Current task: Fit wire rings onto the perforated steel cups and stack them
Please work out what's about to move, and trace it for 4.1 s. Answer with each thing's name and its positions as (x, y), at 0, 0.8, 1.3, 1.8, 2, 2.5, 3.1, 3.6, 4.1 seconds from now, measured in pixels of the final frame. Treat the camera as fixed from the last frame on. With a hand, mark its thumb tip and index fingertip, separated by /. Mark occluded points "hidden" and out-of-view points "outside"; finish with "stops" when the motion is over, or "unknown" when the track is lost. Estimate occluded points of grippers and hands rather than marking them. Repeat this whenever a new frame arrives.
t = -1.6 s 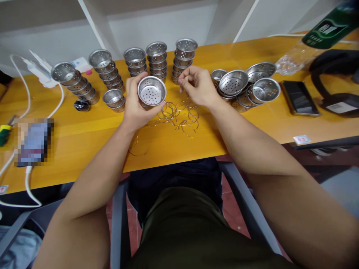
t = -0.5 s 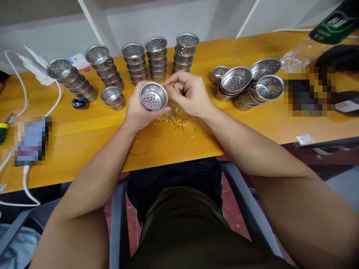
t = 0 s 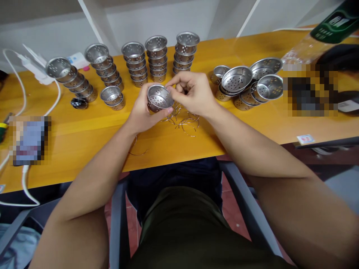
perforated steel cup: (159, 99) (161, 100) (156, 98) (155, 97) (155, 97) (151, 92) (158, 96) (180, 59) hidden
thin curved wire ring: (167, 89) (162, 102) (159, 100) (158, 100) (158, 100) (154, 96) hidden hidden hidden
left hand: (169, 120)/(159, 87) (173, 118)/(162, 89) (171, 115)/(158, 90) (171, 113)/(157, 88) (170, 114)/(157, 86) (166, 109)/(148, 78) (170, 114)/(152, 75) (167, 109)/(153, 75) (159, 98)/(149, 77)
right hand: (161, 89)/(167, 90) (158, 91)/(164, 92) (164, 107)/(168, 100) (161, 109)/(166, 101) (161, 109)/(166, 101) (162, 98)/(161, 92) (156, 112)/(151, 78) (184, 73)/(188, 29) unknown

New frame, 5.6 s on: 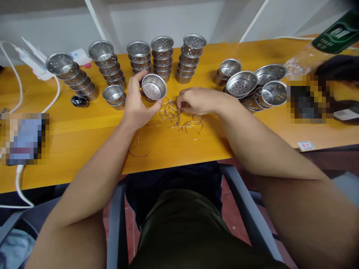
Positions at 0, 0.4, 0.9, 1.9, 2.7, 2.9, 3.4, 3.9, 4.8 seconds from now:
perforated steel cup: (153, 88) (155, 91) (154, 92) (155, 97) (161, 99) (159, 100) (163, 98) (164, 102) (165, 102)
thin curved wire ring: (179, 109) (183, 101) (189, 106) (170, 89) (171, 85) (170, 86) (172, 85) (172, 93) (167, 108)
left hand: (164, 104)/(146, 73) (165, 104)/(149, 77) (167, 107)/(151, 79) (169, 110)/(155, 85) (173, 116)/(161, 85) (174, 114)/(160, 88) (174, 115)/(162, 86) (175, 121)/(163, 92) (177, 126)/(164, 90)
right hand: (184, 108)/(180, 111) (186, 105)/(182, 102) (193, 106)/(187, 106) (164, 93)/(171, 92) (167, 90)/(170, 88) (166, 93)/(170, 92) (167, 90)/(171, 89) (165, 96)/(171, 98) (164, 95)/(168, 94)

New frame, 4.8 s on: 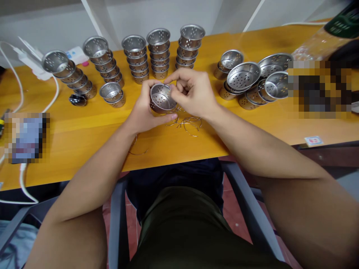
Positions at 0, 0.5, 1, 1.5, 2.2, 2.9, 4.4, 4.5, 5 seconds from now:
perforated steel cup: (163, 99) (164, 99) (158, 98) (158, 98) (155, 93) (154, 91) (235, 52) stops
thin curved wire ring: (164, 105) (164, 107) (161, 103) (159, 102) (158, 98) (152, 98) hidden hidden hidden
left hand: (175, 123)/(161, 86) (175, 121)/(162, 87) (170, 119)/(160, 89) (169, 117)/(160, 88) (168, 110)/(153, 82) (167, 113)/(151, 78) (132, 83)/(111, 63) (127, 85)/(104, 68) (124, 102)/(102, 83)
right hand: (160, 91)/(165, 89) (161, 90)/(165, 91) (166, 110)/(169, 98) (161, 109)/(169, 100) (162, 94)/(162, 89) (162, 110)/(153, 84) (226, 64)/(233, 48) (227, 64)/(235, 44) (189, 73)/(185, 65)

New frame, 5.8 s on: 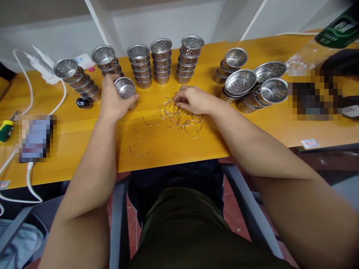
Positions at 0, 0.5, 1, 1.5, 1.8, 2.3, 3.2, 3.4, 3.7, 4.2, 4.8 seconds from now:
perforated steel cup: (125, 89) (150, 95) (151, 93) (156, 90) (156, 94) (160, 94) (169, 100) (169, 100) (169, 101) (168, 101) (162, 101)
thin curved wire ring: hidden (179, 103) (181, 98) (178, 85) (174, 78) (181, 84) (171, 91) (171, 91) (170, 92) (166, 103) (163, 106)
left hand: (137, 97)/(122, 79) (162, 108)/(146, 78) (164, 107)/(149, 80) (167, 104)/(152, 78) (168, 108)/(151, 82) (166, 109)/(155, 83) (170, 122)/(162, 93) (170, 123)/(163, 92) (169, 124)/(163, 91) (176, 119)/(167, 91) (170, 120)/(161, 93)
right hand: (177, 104)/(173, 104) (180, 103)/(179, 103) (180, 101)/(181, 100) (174, 88)/(176, 88) (172, 81)/(173, 84) (174, 77)/(175, 80) (165, 91)/(170, 93) (164, 91)/(168, 93) (165, 90)/(168, 92) (162, 93)/(166, 96) (166, 107)/(168, 103)

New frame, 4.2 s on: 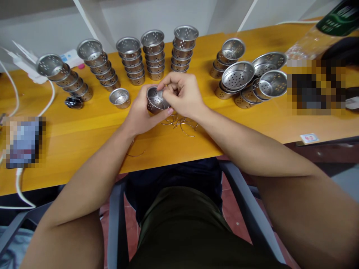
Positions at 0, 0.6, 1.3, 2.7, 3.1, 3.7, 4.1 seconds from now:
perforated steel cup: (158, 99) (152, 99) (150, 95) (186, 58) (240, 73) (238, 71) (245, 64)
left hand: (170, 117)/(160, 88) (165, 118)/(155, 90) (163, 113)/(152, 83) (166, 117)/(150, 80) (163, 112)/(156, 86) (162, 113)/(156, 90) (162, 114)/(157, 91)
right hand: (154, 91)/(159, 93) (157, 105)/(162, 101) (158, 101)/(159, 91) (179, 85)/(177, 38) (231, 92)/(232, 54) (230, 93)/(233, 57) (234, 84)/(239, 51)

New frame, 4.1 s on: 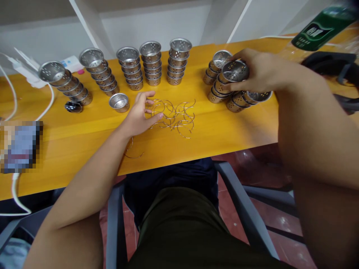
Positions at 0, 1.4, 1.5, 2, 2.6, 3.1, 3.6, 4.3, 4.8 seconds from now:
perforated steel cup: (119, 102) (120, 101) (122, 93) (145, 97) (142, 100) (147, 99) (149, 96) (149, 102) (153, 102)
thin curved wire ring: hidden hidden (176, 113) (171, 106) (164, 84) (161, 86) (162, 89) (161, 92) (161, 93)
left hand: (160, 118)/(155, 96) (131, 110)/(110, 92) (134, 105)/(112, 83) (156, 111)/(141, 84) (157, 112)/(140, 88) (159, 115)/(145, 87) (155, 121)/(146, 86) (162, 121)/(149, 90) (164, 125)/(153, 91)
right hand: (225, 90)/(228, 62) (183, 110)/(181, 110) (179, 113)/(178, 114) (173, 109)/(172, 109) (160, 89)/(160, 88) (160, 92)/(158, 88) (159, 95)/(155, 92) (158, 99)/(154, 94) (160, 98)/(154, 95)

